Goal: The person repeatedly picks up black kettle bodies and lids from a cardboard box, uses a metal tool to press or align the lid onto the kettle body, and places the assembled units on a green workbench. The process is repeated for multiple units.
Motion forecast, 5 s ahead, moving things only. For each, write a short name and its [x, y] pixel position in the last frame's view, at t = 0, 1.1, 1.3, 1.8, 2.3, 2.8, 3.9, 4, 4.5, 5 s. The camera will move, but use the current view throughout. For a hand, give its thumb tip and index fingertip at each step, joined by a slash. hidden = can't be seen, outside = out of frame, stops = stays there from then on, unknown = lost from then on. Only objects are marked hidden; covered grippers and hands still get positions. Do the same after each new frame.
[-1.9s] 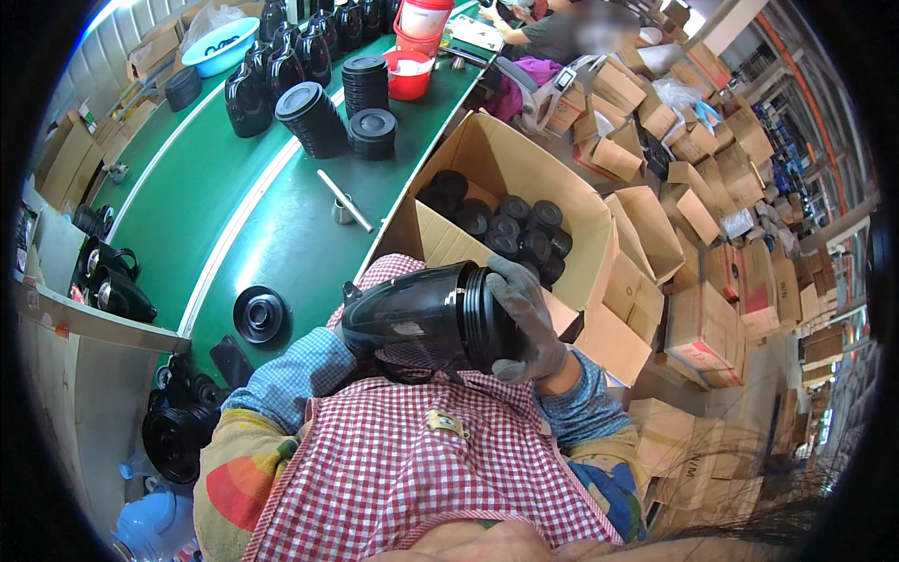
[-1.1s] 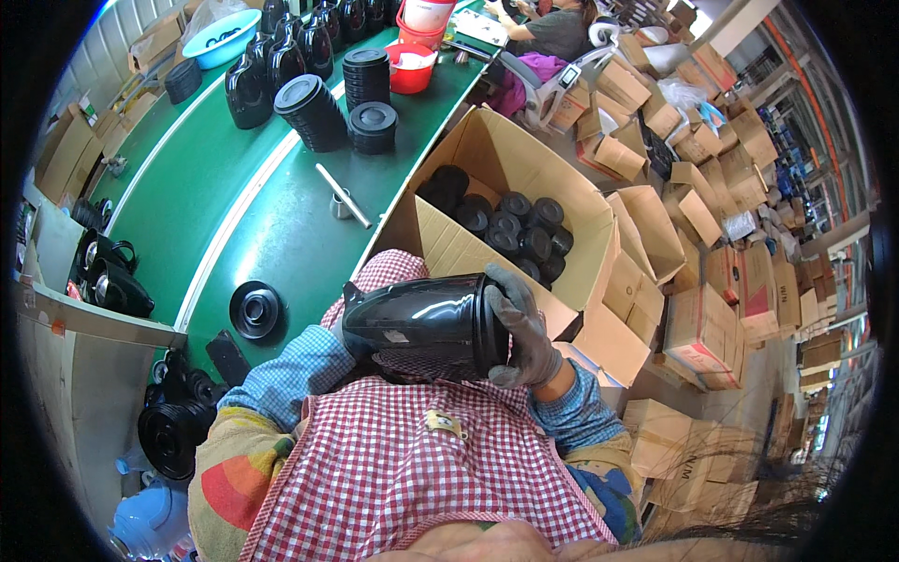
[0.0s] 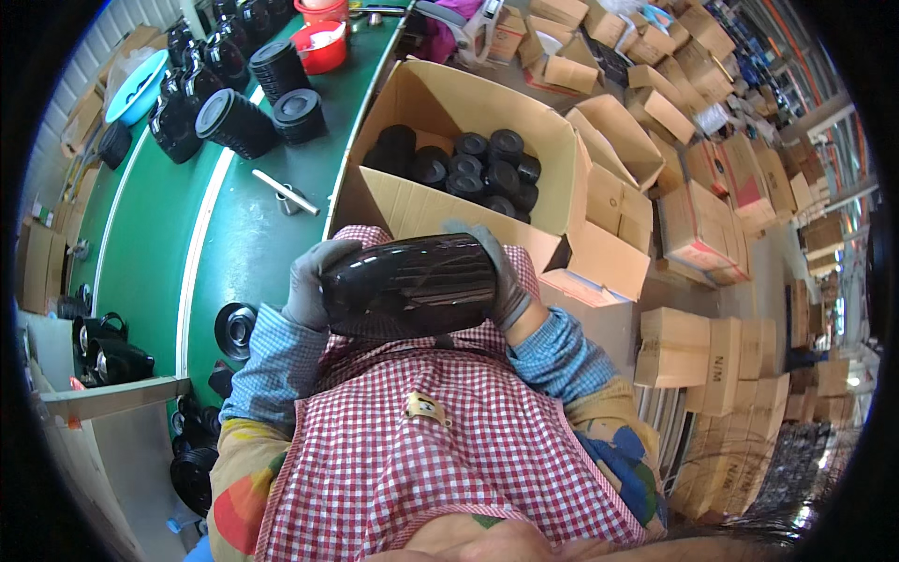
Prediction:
black kettle body: [409, 287] [394, 258] [411, 255] [421, 322] [429, 308] stops
black round threaded lid: [492, 278] [465, 235] [472, 230] [423, 285] stops
metal T-handle tool: [287, 195] [287, 195] [287, 195] [287, 195] [286, 203] [452, 228] [456, 195] [439, 160] [448, 227] [449, 227]
left hand: [354, 281]/[353, 248] [365, 246]/[379, 234] [418, 263]/[431, 248] [406, 261]/[415, 245] [263, 202]/[264, 194] [428, 242]/[418, 230] [442, 209]/[447, 187] [476, 279]/[485, 252] [485, 305]/[471, 297] [442, 248]/[431, 218]
right hand: [457, 261]/[454, 221] [483, 283]/[469, 205] [470, 308]/[484, 205] [424, 326]/[435, 260] [481, 224]/[485, 186] [473, 243]/[459, 220] [520, 189]/[435, 184] [524, 179]/[435, 183] [440, 205]/[431, 227] [456, 244]/[466, 245]

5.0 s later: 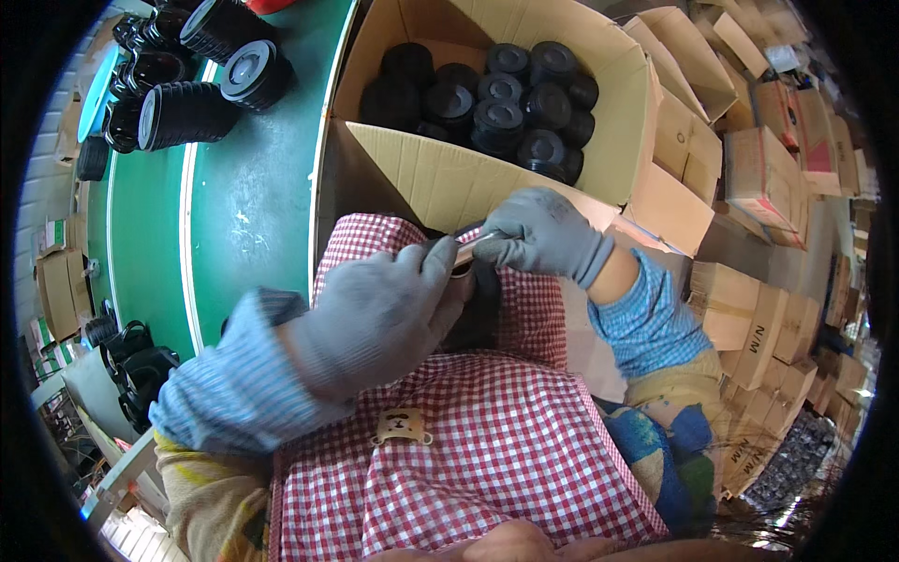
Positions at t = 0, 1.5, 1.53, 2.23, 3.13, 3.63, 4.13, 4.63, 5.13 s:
black kettle body: [475, 320] [475, 320] [475, 320] [475, 320] [475, 320] [475, 320] [475, 320] [475, 320] [440, 309]
black round threaded lid: [478, 285] [478, 285] [478, 285] [478, 285] [478, 285] [478, 285] [478, 285] [478, 285] [444, 257]
metal T-handle tool: [465, 253] [445, 246] [445, 243] [464, 236] [476, 244] [464, 241] [483, 254] [472, 245] [538, 203]
left hand: [450, 296]/[438, 240] [546, 341]/[546, 314] [548, 340]/[549, 312] [474, 364]/[465, 345] [451, 284]/[444, 228] [448, 250]/[447, 232] [462, 254]/[441, 249] [466, 213]/[454, 215] [377, 338]/[400, 335]
right hand: [480, 258]/[496, 245] [436, 174]/[384, 184] [406, 181]/[373, 194] [467, 193]/[466, 208] [446, 191]/[425, 200] [469, 254]/[480, 250] [495, 278]/[475, 245] [485, 266]/[499, 230] [558, 200]/[549, 199]

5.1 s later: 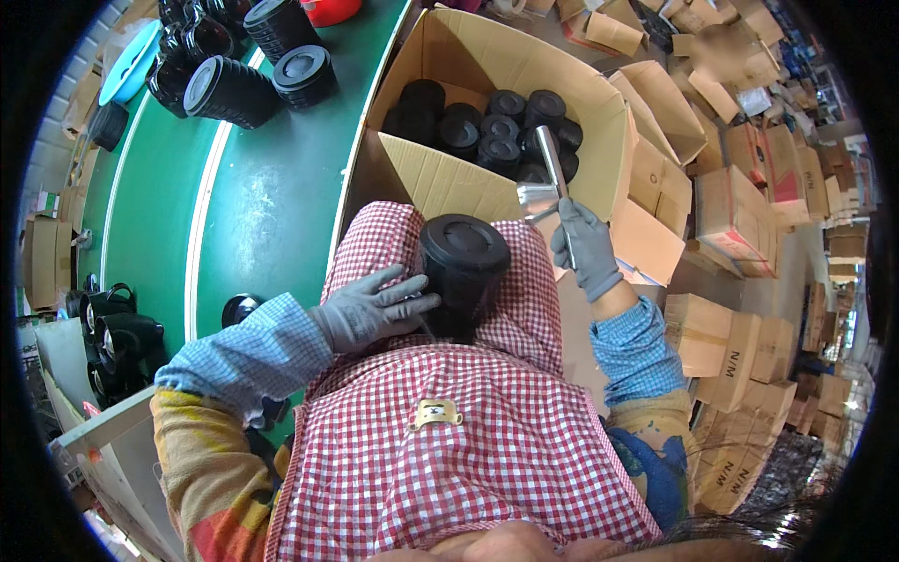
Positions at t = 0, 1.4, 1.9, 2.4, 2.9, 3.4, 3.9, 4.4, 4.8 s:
black kettle body: [458, 292] [349, 173] [472, 278] [463, 260] [464, 260] [158, 187] [157, 114] stops
black round threaded lid: [465, 244] [328, 92] [468, 212] [466, 196] [486, 202] [203, 159] hidden hidden hidden
metal T-handle tool: [551, 190] hidden [503, 147] [614, 206] [599, 245] [448, 174] [306, 191] [281, 207] [281, 207]
black kettle body: [131, 341] [131, 341] [131, 341] [131, 341] [131, 341] [131, 341] [131, 341] [131, 341] [120, 323]
left hand: [393, 323]/[416, 320] [311, 256]/[301, 235] [418, 288]/[421, 255] [420, 291]/[429, 245] [421, 288]/[427, 245] [164, 200]/[158, 187] [188, 127]/[189, 124] [136, 255]/[122, 256] [135, 318]/[119, 318]
right hand: [560, 199]/[550, 205] [366, 171]/[350, 147] [496, 228]/[503, 184] [614, 217]/[601, 217] [600, 256]/[594, 239] [455, 205]/[456, 170] [335, 212]/[322, 177] [308, 206]/[294, 170] [372, 189]/[358, 167]

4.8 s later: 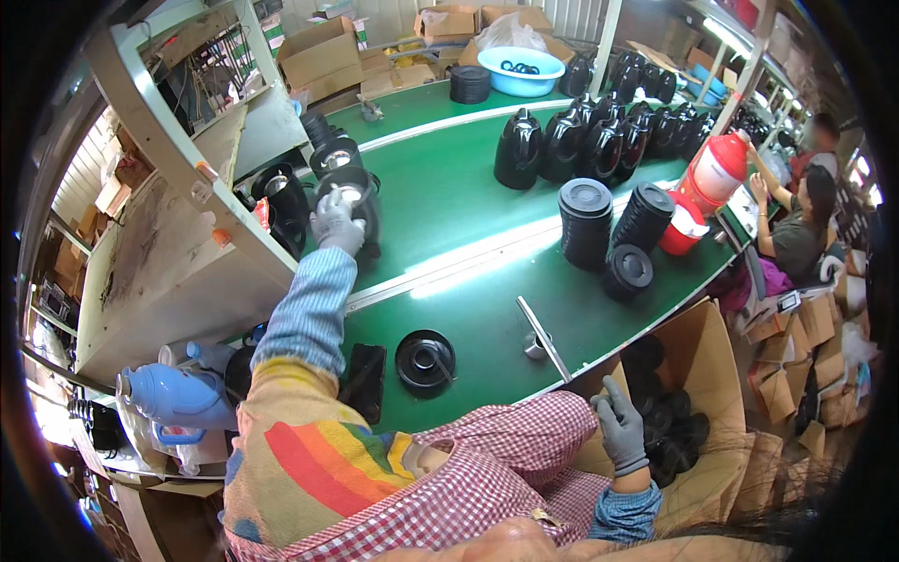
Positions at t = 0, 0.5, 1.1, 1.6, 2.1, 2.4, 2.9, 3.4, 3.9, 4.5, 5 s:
black kettle body: [348, 208] [591, 406] [565, 414] [489, 391] [473, 398] [501, 392] [506, 428] [521, 458] [544, 459] [554, 479] [579, 485]
black round threaded lid: [632, 267] [632, 267] [632, 267] [632, 267] [622, 264] [627, 346] [566, 462] [578, 498] [595, 508] [607, 522] [616, 532]
left hand: [360, 223]/[350, 203] [562, 447]/[586, 426] [545, 412]/[576, 402] [499, 372]/[527, 372] [488, 364]/[514, 365] [488, 366]/[515, 365] [503, 397]/[530, 392] [521, 424]/[543, 418] [529, 377]/[542, 384] [578, 392]/[585, 401] [573, 400]/[583, 405]
right hand: [600, 403]/[605, 379] [632, 397]/[621, 371] [632, 426]/[615, 410] [601, 310]/[615, 291] [610, 272]/[643, 244] [644, 374]/[645, 313] [538, 501]/[593, 419] [539, 528]/[604, 459] [598, 510]/[622, 471] outside/[633, 517] [645, 517]/[640, 480]

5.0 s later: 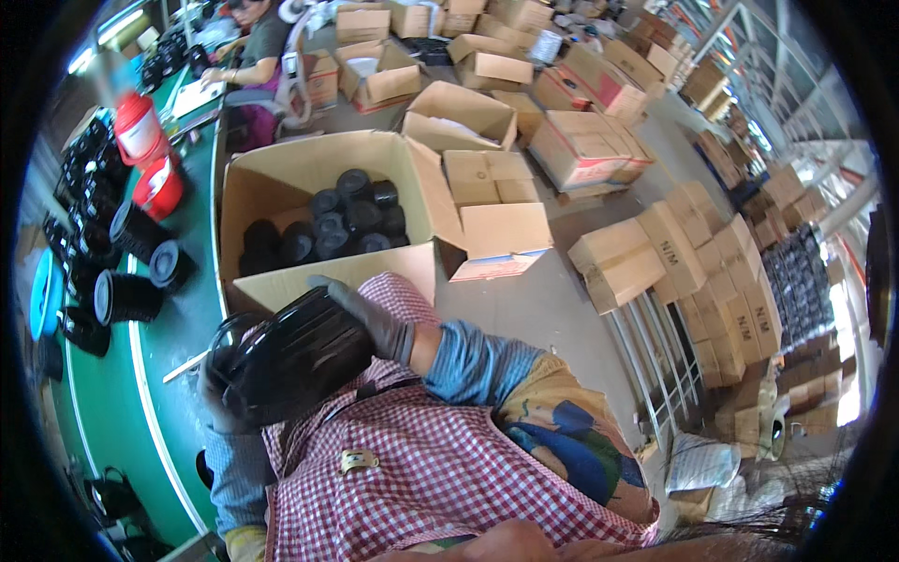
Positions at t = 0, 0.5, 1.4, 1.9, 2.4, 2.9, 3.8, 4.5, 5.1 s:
metal T-handle tool: [190, 367] [190, 367] [190, 367] [190, 367] [190, 367] [190, 367] [322, 322] [329, 334] [309, 308]
black kettle body: [295, 360] [307, 360] [302, 373] [309, 342] [322, 372] [330, 366] [324, 358] stops
black round threaded lid: [351, 316] [372, 318] [351, 349] [371, 307] [307, 327] [326, 335] [322, 343] stops
left hand: [215, 364]/[229, 348] [257, 357]/[255, 343] [301, 369]/[308, 339] [250, 346]/[256, 336] [314, 411]/[291, 356] [189, 371]/[174, 344] [301, 335]/[294, 333] [306, 345]/[299, 351] [272, 280]/[268, 261]
right hand: [331, 287]/[303, 288] [338, 317]/[320, 304] [388, 400]/[314, 309] [364, 290]/[338, 269] [358, 361]/[308, 332] [336, 335]/[346, 340] [339, 311]/[333, 302] [346, 332]/[354, 316] [326, 283]/[287, 281]

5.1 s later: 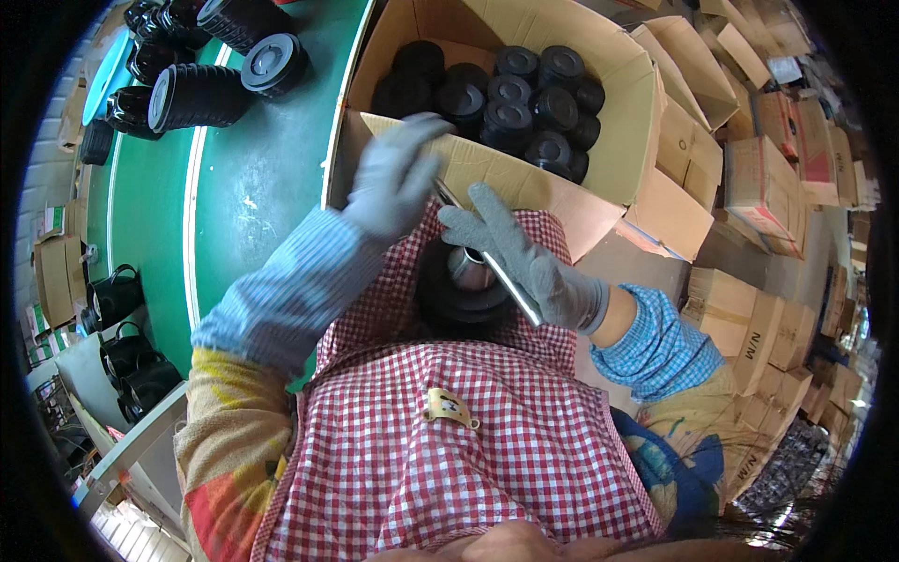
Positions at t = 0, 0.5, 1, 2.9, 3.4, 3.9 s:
metal T-handle tool: [485, 259] [466, 244] [480, 272] [454, 242] [477, 258] [455, 211]
left hand: [437, 159]/[443, 127] [550, 342]/[545, 318] [431, 339]/[410, 329] [546, 346]/[540, 320] [495, 370]/[501, 356] [387, 302]/[406, 280]
right hand: [542, 264]/[467, 189] [497, 176]/[421, 161] [504, 283]/[513, 251] [493, 178]/[419, 160] [452, 182]/[460, 215] [484, 158]/[475, 147]

